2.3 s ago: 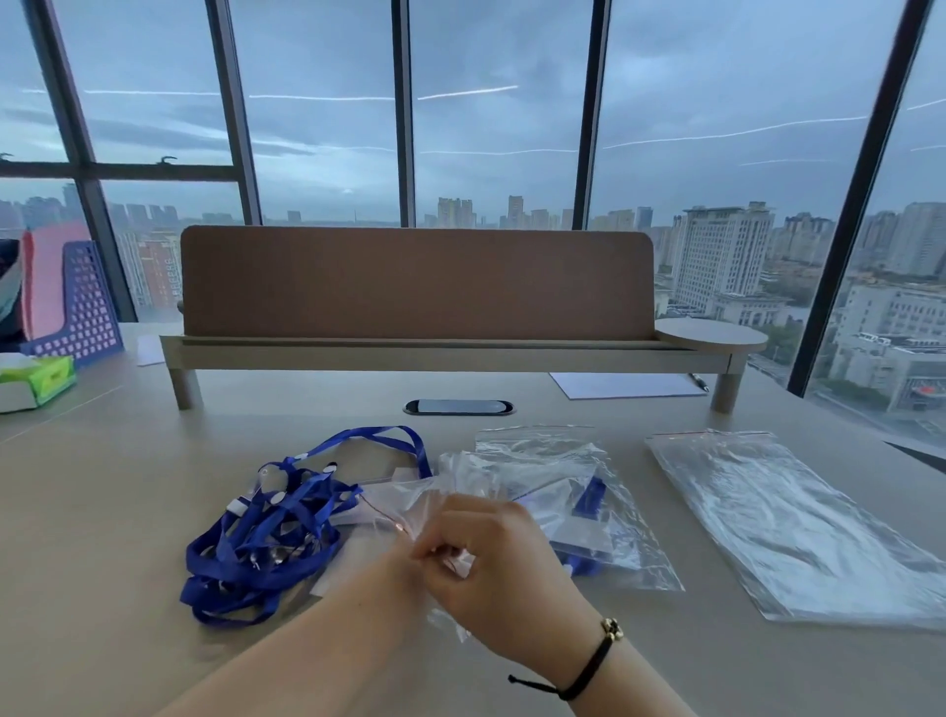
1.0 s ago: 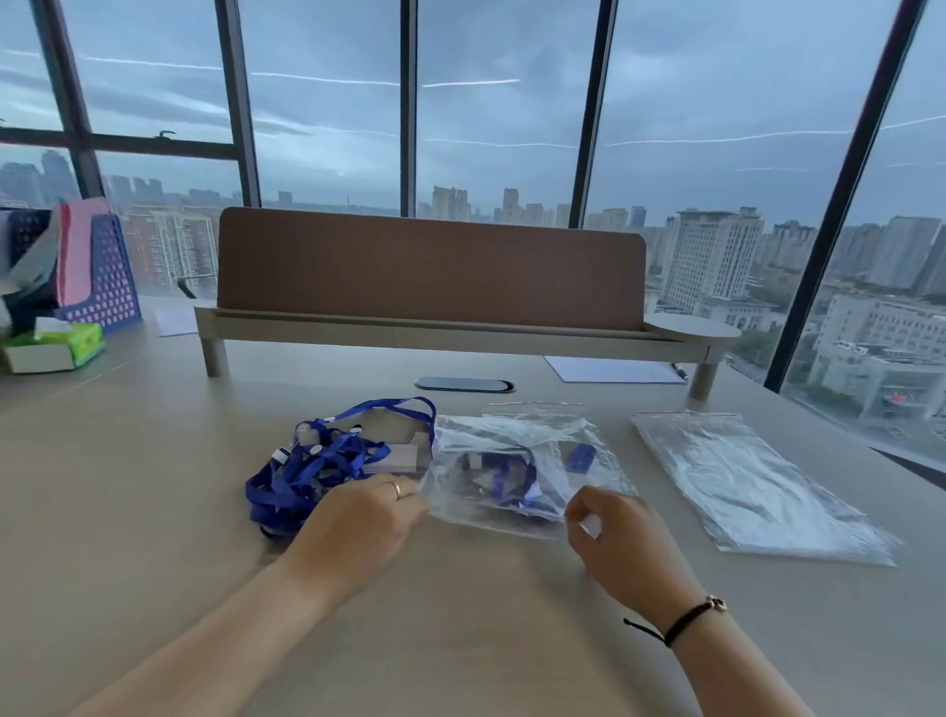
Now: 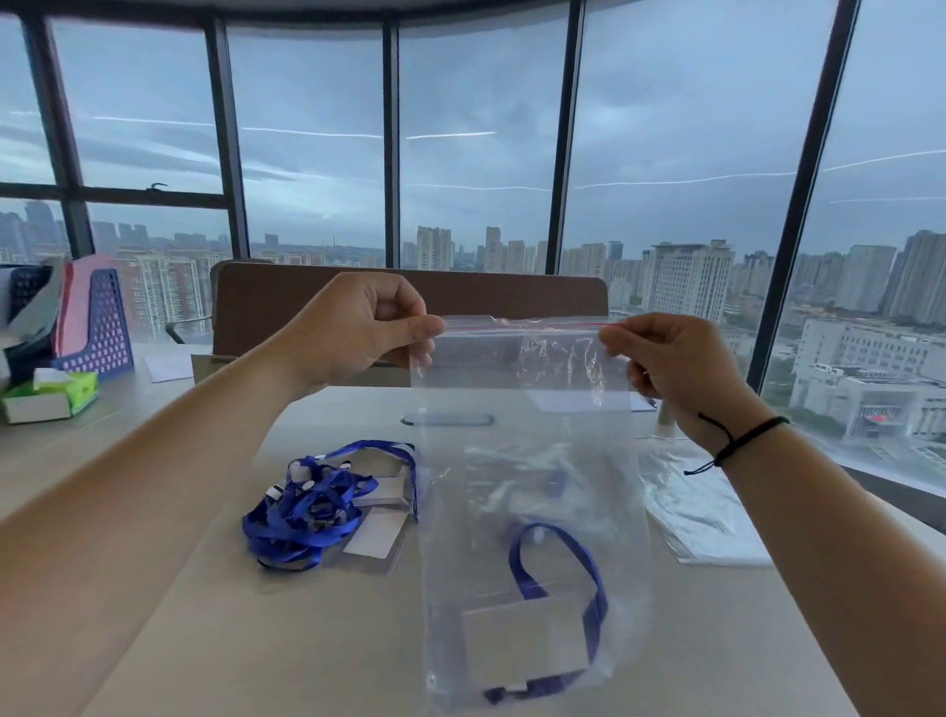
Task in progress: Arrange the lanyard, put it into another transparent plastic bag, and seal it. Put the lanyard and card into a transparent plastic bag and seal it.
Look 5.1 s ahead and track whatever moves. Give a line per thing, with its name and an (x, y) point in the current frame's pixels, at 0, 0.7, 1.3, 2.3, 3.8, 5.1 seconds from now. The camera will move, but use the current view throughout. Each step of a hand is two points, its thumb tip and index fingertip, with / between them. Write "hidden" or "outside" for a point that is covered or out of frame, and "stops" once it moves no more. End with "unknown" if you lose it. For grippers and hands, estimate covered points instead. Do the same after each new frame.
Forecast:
clear zip bag: (529, 510) (532, 458) (532, 492) (510, 465) stops
blue lanyard: (569, 606) (554, 490) (559, 504) (528, 488) stops
white card in clear holder: (525, 640) (532, 530) (531, 543) (525, 503) stops
blue lanyard: (387, 449) (387, 449) (387, 449) (390, 441) (367, 492) (396, 485)
left hand: (439, 328)/(425, 330) (466, 368)/(465, 367) (470, 424)/(473, 421) (443, 450)/(448, 452) (325, 452)/(346, 451) (393, 511)/(402, 449)
right hand: (603, 333)/(604, 341) (575, 371)/(576, 376) (558, 429)/(560, 434) (489, 446)/(495, 446) (407, 531)/(403, 507) (409, 479)/(400, 485)

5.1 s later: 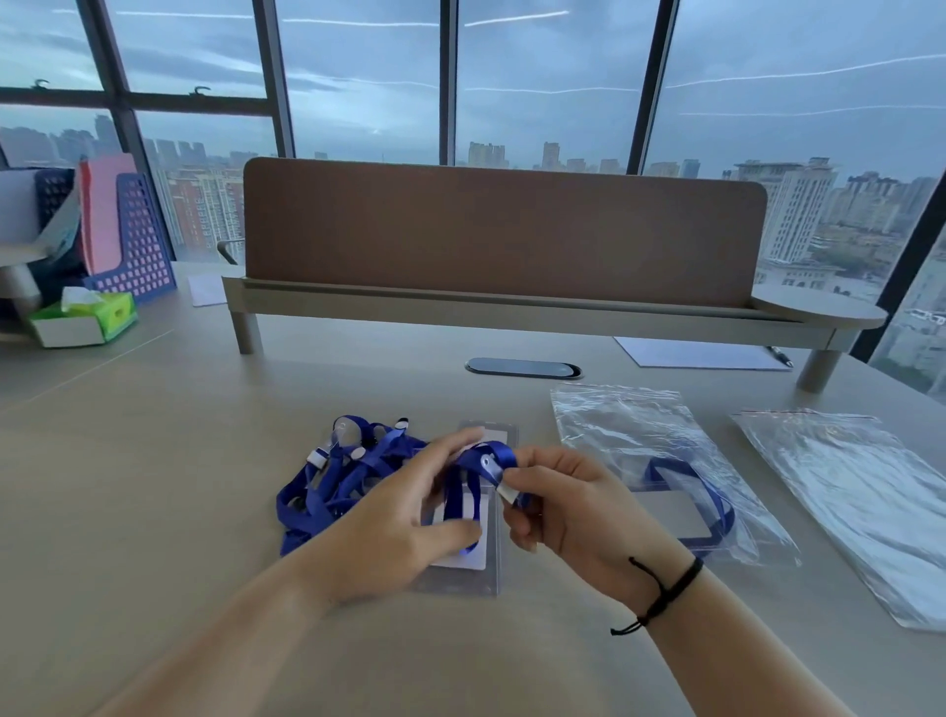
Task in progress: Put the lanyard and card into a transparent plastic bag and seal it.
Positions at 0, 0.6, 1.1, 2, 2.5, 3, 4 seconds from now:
blue lanyard: (473, 470) (460, 476) (454, 491) (439, 495) (440, 496) (439, 485) (445, 484)
white card in clear holder: (463, 540) (463, 540) (463, 540) (495, 634) (503, 596) (552, 553) (570, 504)
left hand: (476, 520)/(488, 430) (452, 474)/(443, 484) (445, 480)/(431, 526) (442, 442)/(463, 473) (444, 441)/(467, 466) (437, 429)/(458, 452) (445, 422)/(468, 436)
right hand: (502, 482)/(489, 489) (490, 480)/(476, 491) (503, 477)/(492, 484) outside/(483, 629) (498, 686)/(494, 551) (564, 489)/(561, 491) (607, 459)/(615, 467)

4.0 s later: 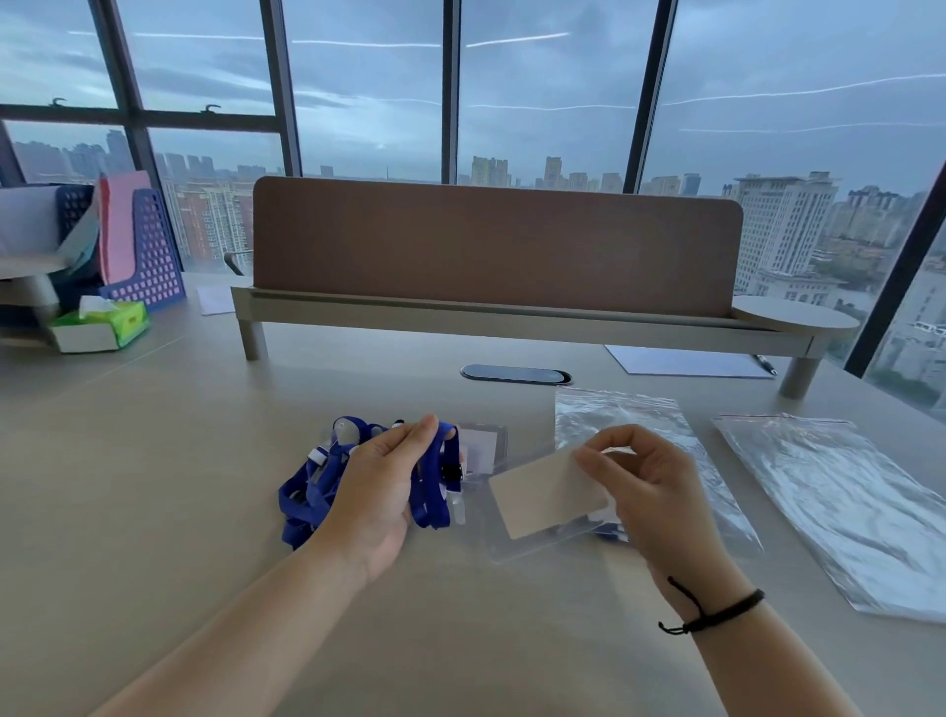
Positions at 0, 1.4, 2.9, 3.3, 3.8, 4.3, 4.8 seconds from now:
blue lanyard: (435, 476) (481, 480) (620, 484) (690, 473) (735, 441) (721, 448) (698, 440)
white card in clear holder: (547, 494) (507, 495) (614, 493) (689, 476) (726, 452) (714, 450) (707, 428)
clear zip bag: (843, 506) (843, 506) (843, 506) (843, 506) (823, 541) (825, 560) (828, 540)
left hand: (434, 417)/(456, 432) (481, 449)/(463, 449) (638, 405)/(602, 449) (714, 405)/(678, 439) (728, 395)/(710, 428) (720, 406)/(702, 433) (703, 402)/(692, 419)
right hand: (580, 452)/(587, 459) (540, 473)/(550, 468) (645, 457)/(646, 444) (747, 426)/(723, 437) (814, 434)/(798, 421) (779, 421)/(777, 422) (778, 396)/(791, 413)

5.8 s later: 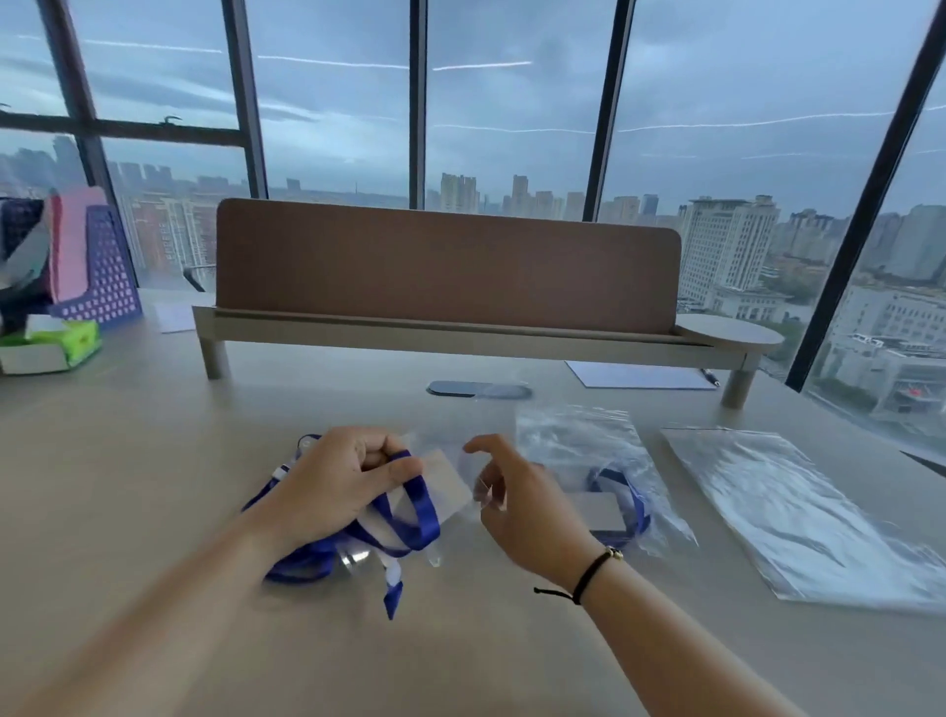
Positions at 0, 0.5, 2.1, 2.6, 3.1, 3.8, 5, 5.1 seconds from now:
blue lanyard: (402, 514) (414, 524) (439, 508) (473, 486) (504, 465) (478, 519) (421, 449) (424, 461)
white card in clear holder: (429, 495) (429, 492) (443, 478) hidden hidden (493, 487) (429, 502) (421, 524)
clear zip bag: (466, 480) (451, 477) (473, 471) (494, 467) (501, 470) (482, 493) (438, 465) (426, 475)
right hand: (493, 499)/(462, 455) (474, 519)/(473, 514) (470, 515)/(468, 517) (474, 510)/(469, 512) (492, 496)/(498, 504) (514, 496)/(524, 470) (497, 395)/(536, 421) (522, 390)/(548, 401)

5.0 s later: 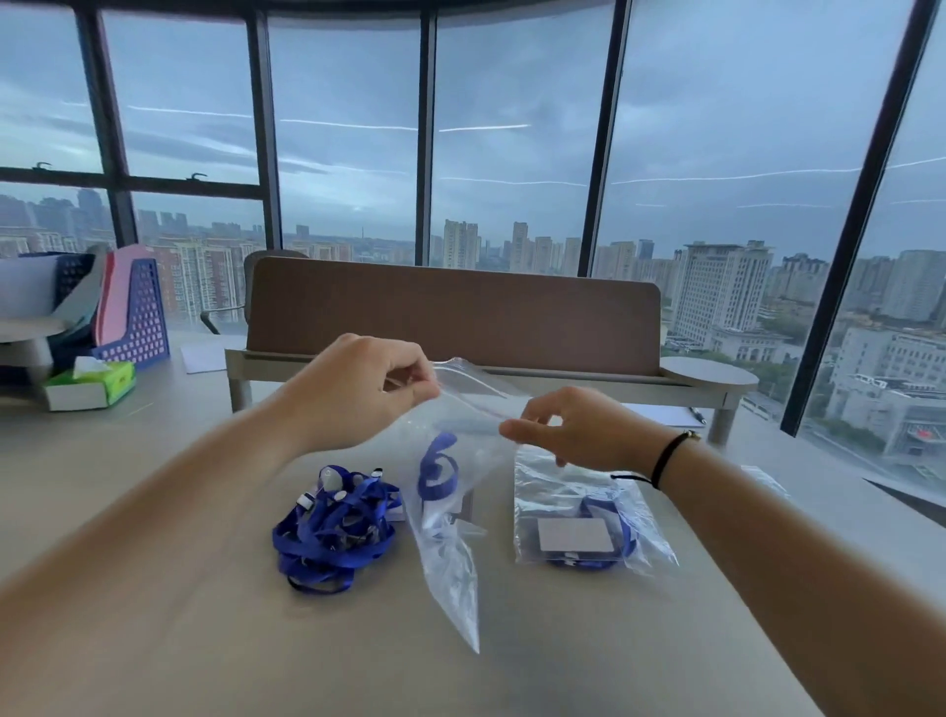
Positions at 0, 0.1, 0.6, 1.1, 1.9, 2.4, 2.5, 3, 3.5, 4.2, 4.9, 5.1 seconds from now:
blue lanyard: (438, 467) (438, 479) (535, 586) (562, 616) (629, 524) (645, 474) (641, 476) (631, 493) (624, 519) stops
white card in clear holder: (443, 510) (437, 527) (503, 603) (519, 653) (590, 578) (611, 524) (608, 524) (607, 536) stops
clear zip bag: (451, 480) (442, 488) (474, 494) (493, 540) (565, 505) (594, 464) (591, 471) (583, 509) stops
left hand: (439, 388)/(435, 398) (420, 374)/(417, 382) (392, 353)/(381, 357) (420, 381)/(418, 342) (500, 442)/(511, 456) (542, 404)/(543, 414) (540, 409)/(540, 420) (552, 459)/(532, 438) (575, 493)/(566, 475) (560, 487)/(551, 473) (382, 518)/(384, 497) (386, 534)/(384, 502)
right hand: (498, 426)/(530, 449) (517, 422)/(539, 431) (571, 364)/(585, 358) (602, 405)/(601, 365) (645, 434)/(633, 440) (654, 393)/(651, 398) (647, 401)/(644, 407) (607, 448)/(613, 454) (578, 483)/(572, 478) (570, 479)/(570, 470) (394, 533)/(411, 489) (393, 526)/(414, 483)

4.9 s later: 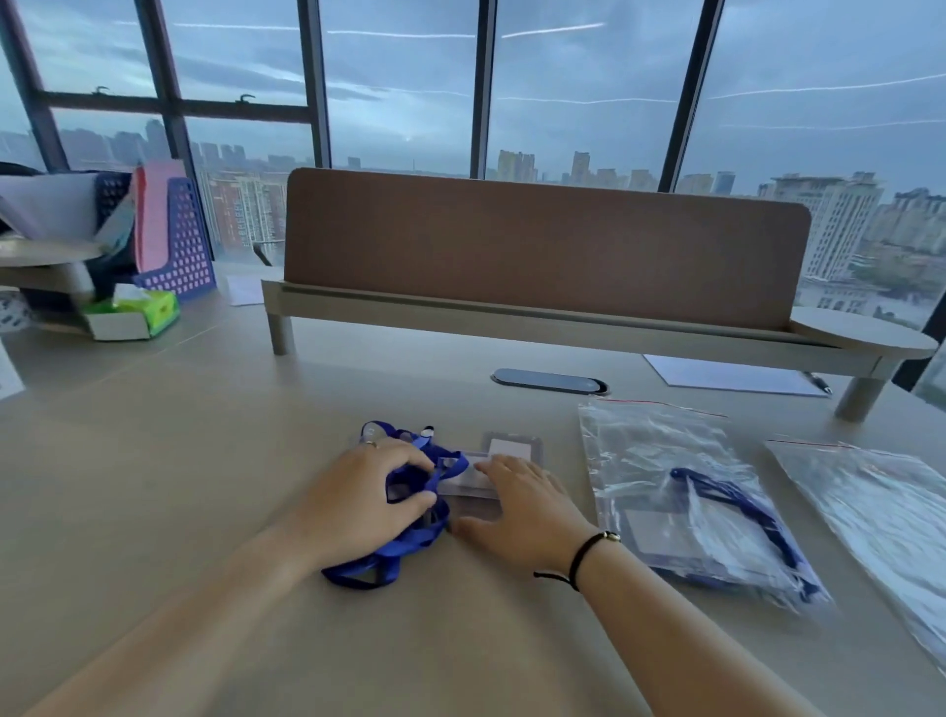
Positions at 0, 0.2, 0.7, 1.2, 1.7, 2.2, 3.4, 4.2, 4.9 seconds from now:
white card in clear holder: (470, 478) (470, 478) (469, 483) (494, 440) (313, 388) (282, 402) (375, 457) (369, 419) (360, 405)
blue lanyard: hidden hidden hidden hidden (379, 459) (362, 455) (473, 400) (410, 439) (364, 500)
left hand: (435, 497)/(437, 470) (440, 519)/(437, 474) (418, 496)/(423, 467) (410, 451)/(417, 471) (288, 405)/(294, 397) (261, 427)/(267, 412) (352, 443)/(366, 445) (359, 417)/(394, 416) (346, 415)/(376, 413)
right hand: (449, 515)/(469, 458) (447, 505)/(473, 450) (467, 489)/(488, 503) (531, 417)/(524, 450) (412, 467)/(424, 463) (351, 454)/(379, 455) (647, 326)/(637, 329) (463, 378)/(465, 374) (375, 540)/(395, 537)

